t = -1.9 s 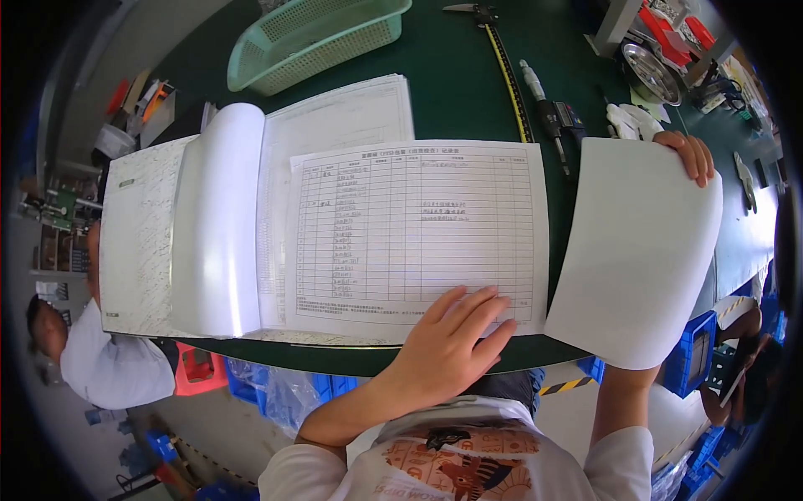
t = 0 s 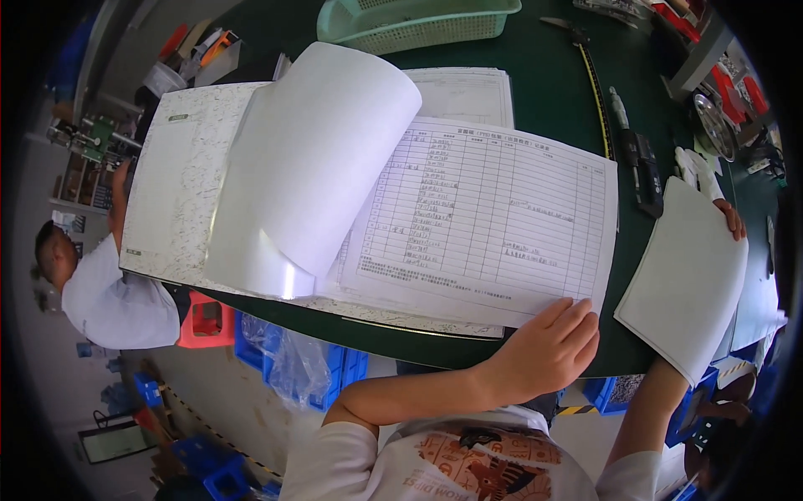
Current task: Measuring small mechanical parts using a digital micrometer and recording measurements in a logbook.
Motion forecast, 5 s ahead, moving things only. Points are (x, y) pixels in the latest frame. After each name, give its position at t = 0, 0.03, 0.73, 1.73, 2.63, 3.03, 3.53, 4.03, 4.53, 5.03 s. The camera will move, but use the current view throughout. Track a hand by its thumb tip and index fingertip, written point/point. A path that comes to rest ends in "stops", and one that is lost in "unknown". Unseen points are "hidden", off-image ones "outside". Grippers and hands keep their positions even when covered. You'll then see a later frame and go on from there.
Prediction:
stack of printed record forms: (483, 225) (485, 226) (476, 237) (511, 243) (482, 236) (481, 232) (486, 239) (494, 237) stops
left hand: (576, 351)/(586, 336) (580, 349)/(588, 334) (579, 341)/(583, 320) (304, 232)/(338, 202) (545, 353)/(552, 348) (542, 332)/(553, 324) (513, 327)/(510, 313) (164, 231)/(172, 206) (179, 237)/(165, 231) (196, 235)/(183, 223)
right hand: (737, 269)/(745, 240) (738, 271)/(747, 243) (732, 282)/(748, 241) (737, 231)/(744, 236) (741, 275)/(744, 231) (735, 278)/(747, 248) (740, 264)/(741, 236) (731, 280)/(746, 244) stops

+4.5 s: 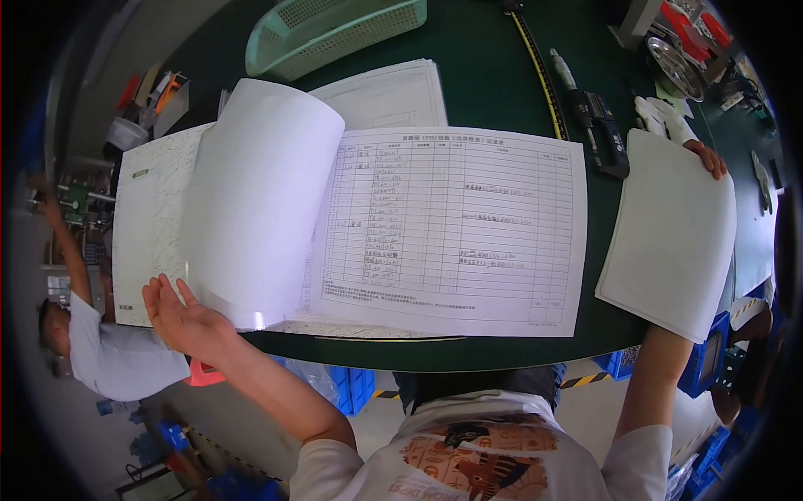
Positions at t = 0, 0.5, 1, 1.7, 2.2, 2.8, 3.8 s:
stack of printed record forms: (449, 232) (449, 232) (449, 232) (451, 228) (452, 231) (471, 231) (436, 229)
sheaf of white paper sheets: (669, 234) (670, 234) (669, 236) (669, 235) (669, 236) (675, 233) (700, 232)
left hand: (158, 291)/(146, 287) (172, 286)/(160, 276) (161, 280)/(161, 251) (152, 268)/(155, 235) (190, 285)/(157, 248) (405, 378)/(389, 359) (290, 240)/(244, 193)
right hand: (721, 224)/(730, 180) (717, 223)/(731, 180) (727, 220)/(731, 183) (727, 214)/(728, 176) (720, 220)/(727, 179) (730, 169)/(727, 163) unknown

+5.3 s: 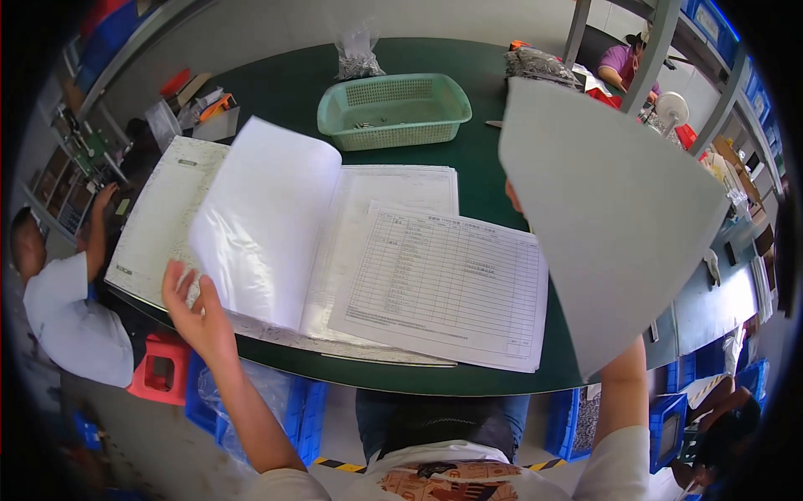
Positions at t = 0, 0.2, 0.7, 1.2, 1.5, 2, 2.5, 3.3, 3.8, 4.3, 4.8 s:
stack of printed record forms: (442, 286) (442, 286) (476, 301) (488, 271) (483, 155) (499, 181) (573, 171) stops
sheaf of white paper sheets: (605, 207) (471, 286) (473, 304) (484, 277) (482, 161) (499, 181) (578, 160) hidden hidden hidden hidden
grey digital micrometer: hidden (642, 279) (642, 279) (642, 279) (642, 279) (642, 279) (642, 279) (636, 306) (629, 315) (578, 224) (593, 239)
small metal sleeve: hidden hidden hidden hidden hidden hidden hidden hidden hidden (501, 293) (500, 314)
left hand: (198, 279)/(178, 263) (269, 277)/(238, 238) (363, 249)/(357, 229) (352, 210)/(361, 198) (252, 167)/(251, 141) (351, 196)/(319, 164) (449, 262)/(455, 240) (484, 290)/(485, 287) (501, 295)/(511, 288) (498, 296)/(505, 286) (493, 322)/(502, 307)
right hand: (487, 234)/(486, 229) (509, 215)/(509, 200) (560, 325)/(577, 291) (590, 284)/(583, 260) (604, 217)/(609, 177) (573, 225)/(569, 208) (595, 223)/(604, 215) (648, 324)/(659, 310) (644, 308)/(641, 313) (582, 249)/(546, 249) (584, 252)/(540, 268)

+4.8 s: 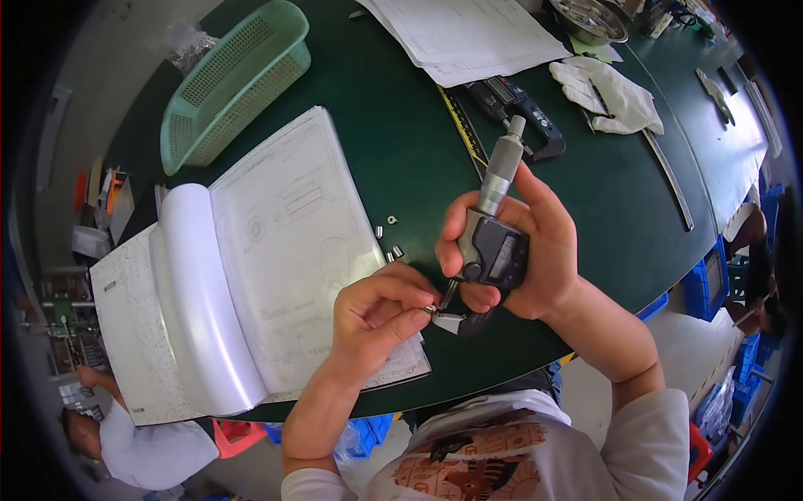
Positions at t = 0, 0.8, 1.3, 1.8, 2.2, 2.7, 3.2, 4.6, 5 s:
grey digital micrometer: (491, 240) (494, 239) (497, 238) (510, 235) (501, 236) (504, 237) (500, 233) (504, 234) (511, 237)
right hand: (526, 158)/(455, 230) (516, 161)/(445, 238) (517, 160)/(445, 238) (514, 162)/(440, 238) (512, 162)/(442, 234) (516, 160)/(441, 238) (516, 160)/(445, 232) (509, 163)/(439, 236) (509, 170)/(439, 241)

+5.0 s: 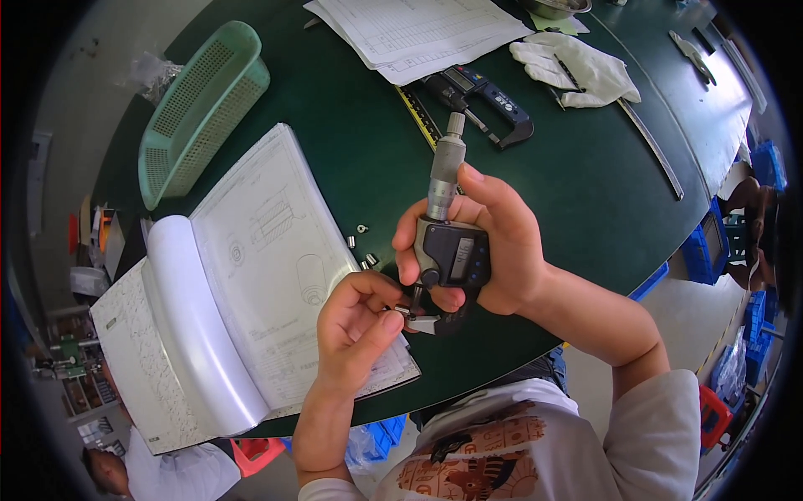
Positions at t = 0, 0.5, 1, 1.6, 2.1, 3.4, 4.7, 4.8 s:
small metal sleeve: (401, 311) (375, 291) hidden hidden hidden hidden hidden hidden
small metal sleeve: (361, 228) (361, 228) (357, 233) (390, 298) (401, 308) stops
left hand: (395, 315)/(394, 291) (369, 292)/(374, 279) (363, 238)/(353, 230) (393, 305)/(392, 282) (399, 316)/(395, 299) stops
right hand: (469, 162)/(406, 245) (473, 146)/(404, 226) (472, 146)/(404, 222) (471, 153)/(405, 227) (469, 155)/(401, 231) (466, 157)/(403, 237) stops

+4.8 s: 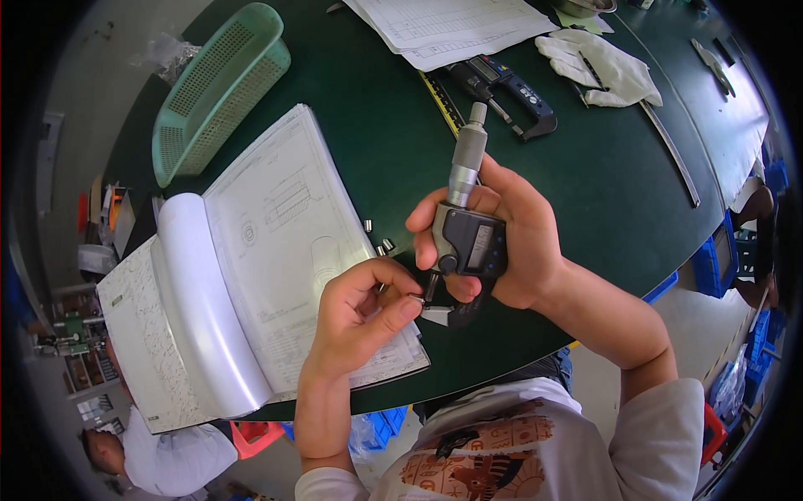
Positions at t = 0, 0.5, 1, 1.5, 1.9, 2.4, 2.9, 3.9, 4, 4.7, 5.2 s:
small metal sleeve: (368, 225) (368, 225) (368, 225) (382, 223) (417, 260) (438, 273) (429, 291) (421, 297) (417, 294) (421, 288) (327, 252)
left hand: (417, 303)/(411, 291) (420, 310)/(415, 292) (405, 288)/(401, 273) (381, 229)/(377, 215) (403, 251)/(405, 251) (433, 286)/(430, 265) (418, 296)/(414, 275) (417, 307)/(414, 283) (413, 306)/(411, 279) (415, 296)/(410, 277) (338, 258)/(334, 237)

